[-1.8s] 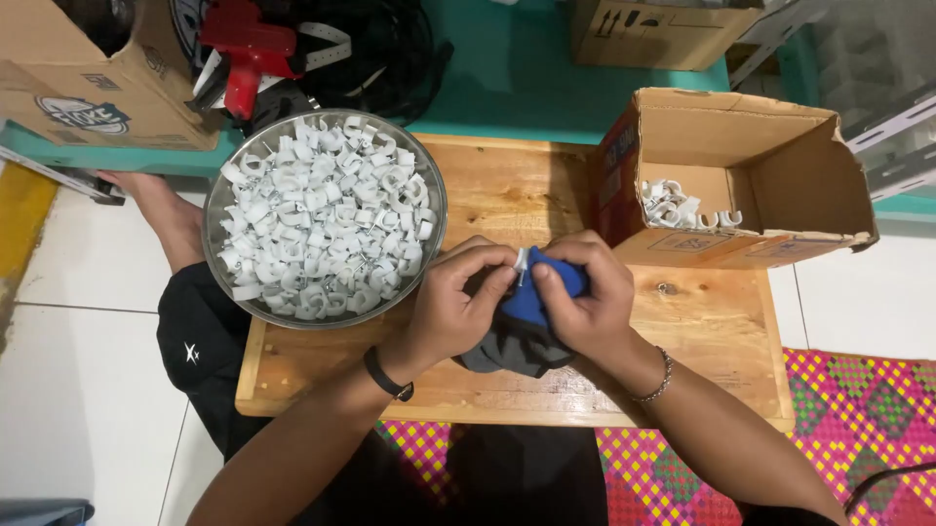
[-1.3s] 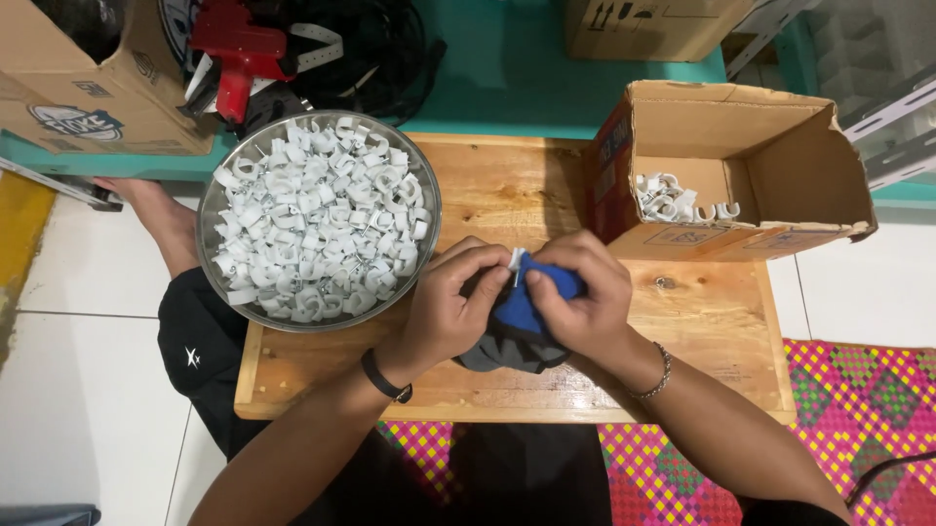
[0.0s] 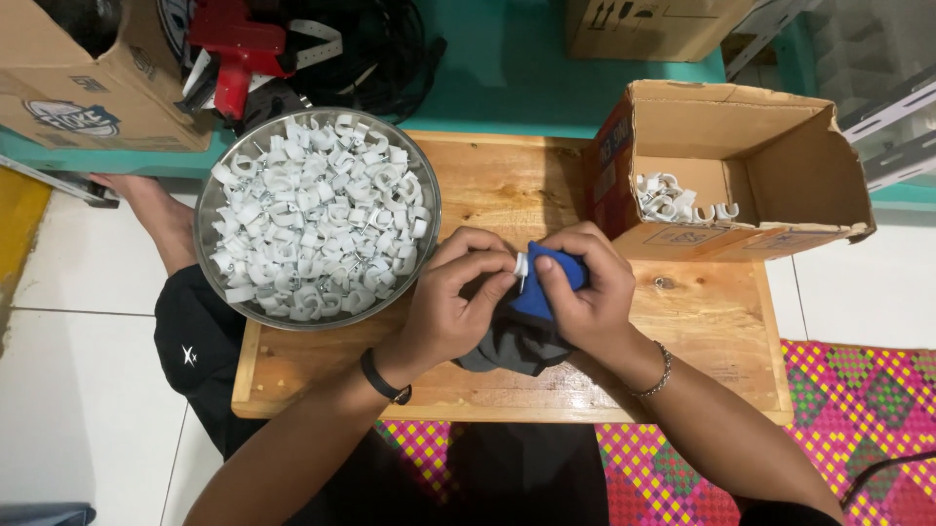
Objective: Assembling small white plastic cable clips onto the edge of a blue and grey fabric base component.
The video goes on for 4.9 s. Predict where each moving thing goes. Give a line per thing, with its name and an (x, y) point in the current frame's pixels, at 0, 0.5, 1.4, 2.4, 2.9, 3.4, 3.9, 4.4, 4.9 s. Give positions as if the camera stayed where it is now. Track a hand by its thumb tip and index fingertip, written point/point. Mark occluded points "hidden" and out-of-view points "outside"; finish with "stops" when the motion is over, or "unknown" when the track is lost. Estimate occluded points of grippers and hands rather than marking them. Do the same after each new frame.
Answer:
white cable clip: (521, 266) (514, 254) (514, 246) (523, 250) (517, 246) (513, 247) (514, 249) (522, 254) (519, 256)
right hand: (544, 254)/(542, 250) (528, 263)/(530, 252) (524, 261)/(525, 248) (519, 284)/(518, 270) (525, 266)/(522, 257) (525, 258)/(522, 250) (529, 262)/(526, 250) (537, 258)/(534, 250) (535, 264)/(534, 255)

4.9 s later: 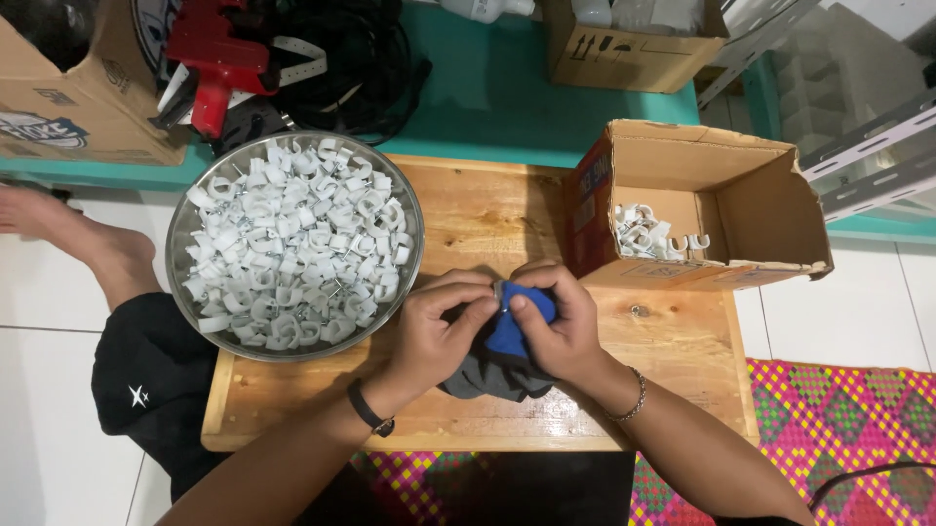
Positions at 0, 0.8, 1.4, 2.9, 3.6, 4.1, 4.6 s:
right hand: (515, 296)/(514, 287) (509, 295)/(511, 283) (509, 298)/(514, 284) (505, 298)/(504, 289) (502, 303)/(497, 297) (507, 294)/(512, 282) (509, 292)/(510, 284)

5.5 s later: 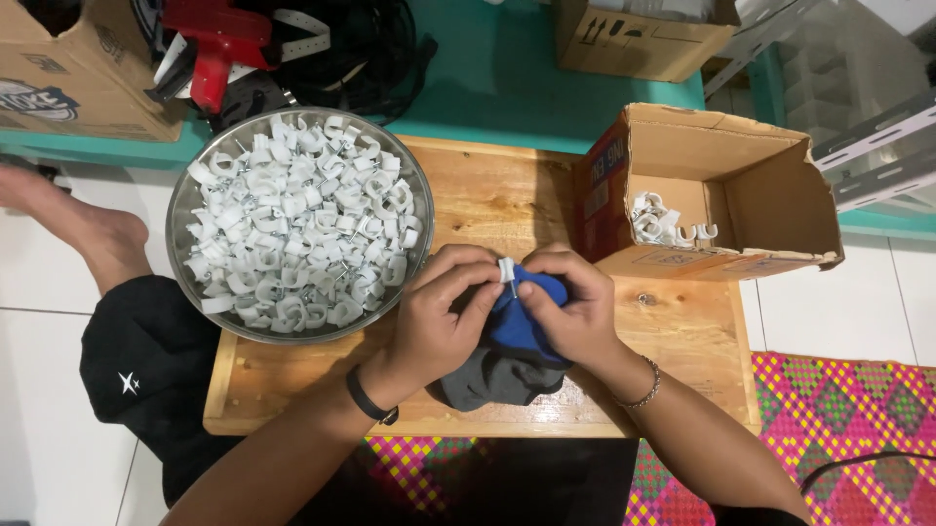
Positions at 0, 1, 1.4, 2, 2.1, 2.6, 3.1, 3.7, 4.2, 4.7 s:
left hand: (501, 277)/(506, 275) (512, 291)/(507, 258) (510, 289)/(500, 260) (517, 293)/(505, 264) (517, 291)/(505, 266) (519, 294)/(516, 279) (510, 285)/(520, 280) (519, 293)/(521, 290) (514, 287)/(516, 281) (508, 282)/(513, 278)

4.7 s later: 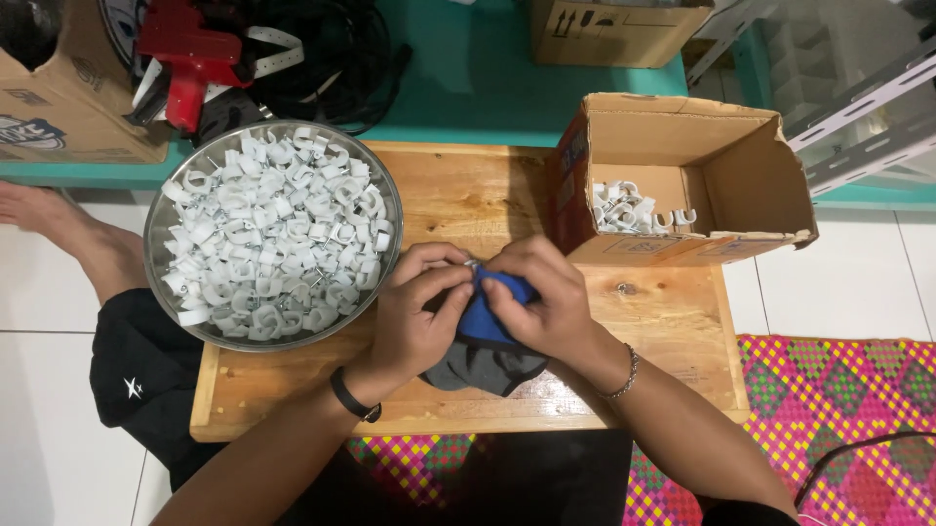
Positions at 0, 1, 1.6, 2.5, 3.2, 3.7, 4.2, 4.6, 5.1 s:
right hand: (484, 277)/(484, 269) (486, 277)/(484, 266) (473, 293)/(473, 282) (488, 273)/(488, 266) (481, 285)/(479, 279) (487, 277)/(482, 269) (489, 276)/(486, 269) (480, 288)/(480, 277) (491, 275)/(493, 264)

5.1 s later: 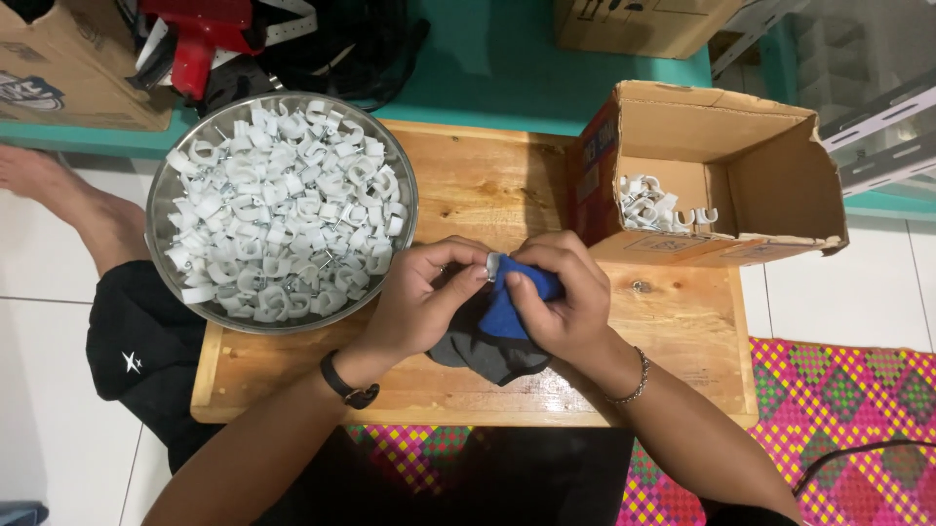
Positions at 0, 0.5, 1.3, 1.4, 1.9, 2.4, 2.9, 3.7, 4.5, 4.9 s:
blue and grey cloth: (500, 324) (495, 333) (492, 332) (499, 328) (502, 327) (528, 316) (507, 333) (509, 321) (539, 306) (734, 287)
white cable clip: (491, 266) (493, 261) (490, 257) (493, 267) (499, 252) (532, 251) (518, 247) (508, 260) (540, 247) (685, 195)
left hand: (487, 268)/(497, 267) (488, 265)/(494, 264) (484, 265)/(495, 262) (495, 274)/(501, 269) (496, 261)/(503, 258) (521, 253)/(533, 251) (504, 257)/(521, 252) (503, 267)/(516, 265) (533, 243)/(541, 255) (722, 196)/(702, 204)
right hand: (513, 268)/(514, 256) (502, 279)/(506, 268) (496, 279)/(501, 270) (512, 265)/(513, 258) (511, 261)/(513, 252) (552, 244)/(551, 238) (514, 273)/(513, 262) (530, 258)/(528, 252) (567, 234)/(569, 223) (811, 210)/(827, 210)

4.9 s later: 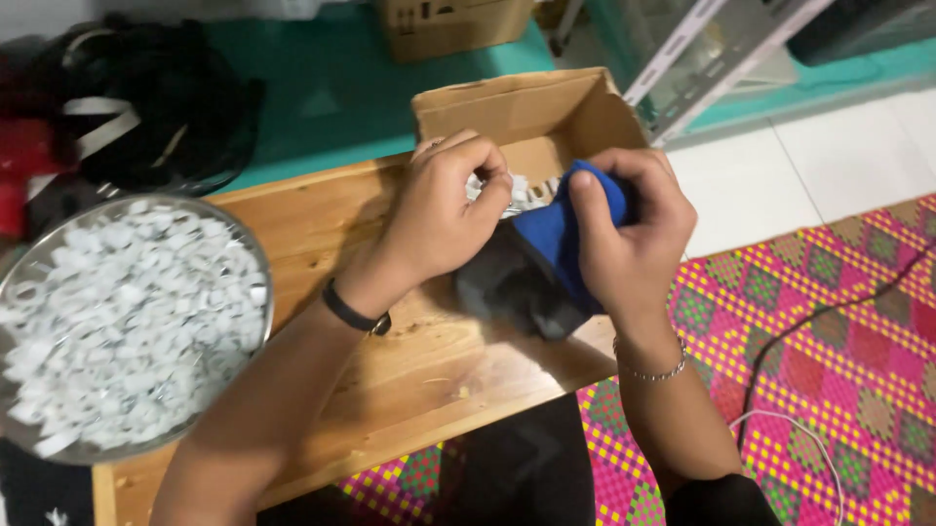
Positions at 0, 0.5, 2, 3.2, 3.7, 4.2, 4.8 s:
blue and grey cloth: (544, 256) (573, 253) (293, 359) (401, 332) (370, 323) (370, 337) (378, 334)
white cable clip: (477, 187) (528, 187) hidden hidden hidden hidden hidden
white cable clip: hidden hidden (171, 336) (392, 285) (344, 289) (335, 299) (354, 301)
left hand: (508, 177)/(495, 190) (525, 182)/(509, 204) (153, 345)/(169, 333) (383, 279)/(391, 274) (340, 297)/(347, 293) (332, 302)/(338, 304) (352, 308)/(353, 308)
right hand: (577, 169)/(589, 165) (579, 187)/(583, 184) (176, 335)/(168, 319) (393, 283)/(393, 274) (367, 285)/(366, 262) (363, 305)/(360, 287) (362, 297)/(362, 281)

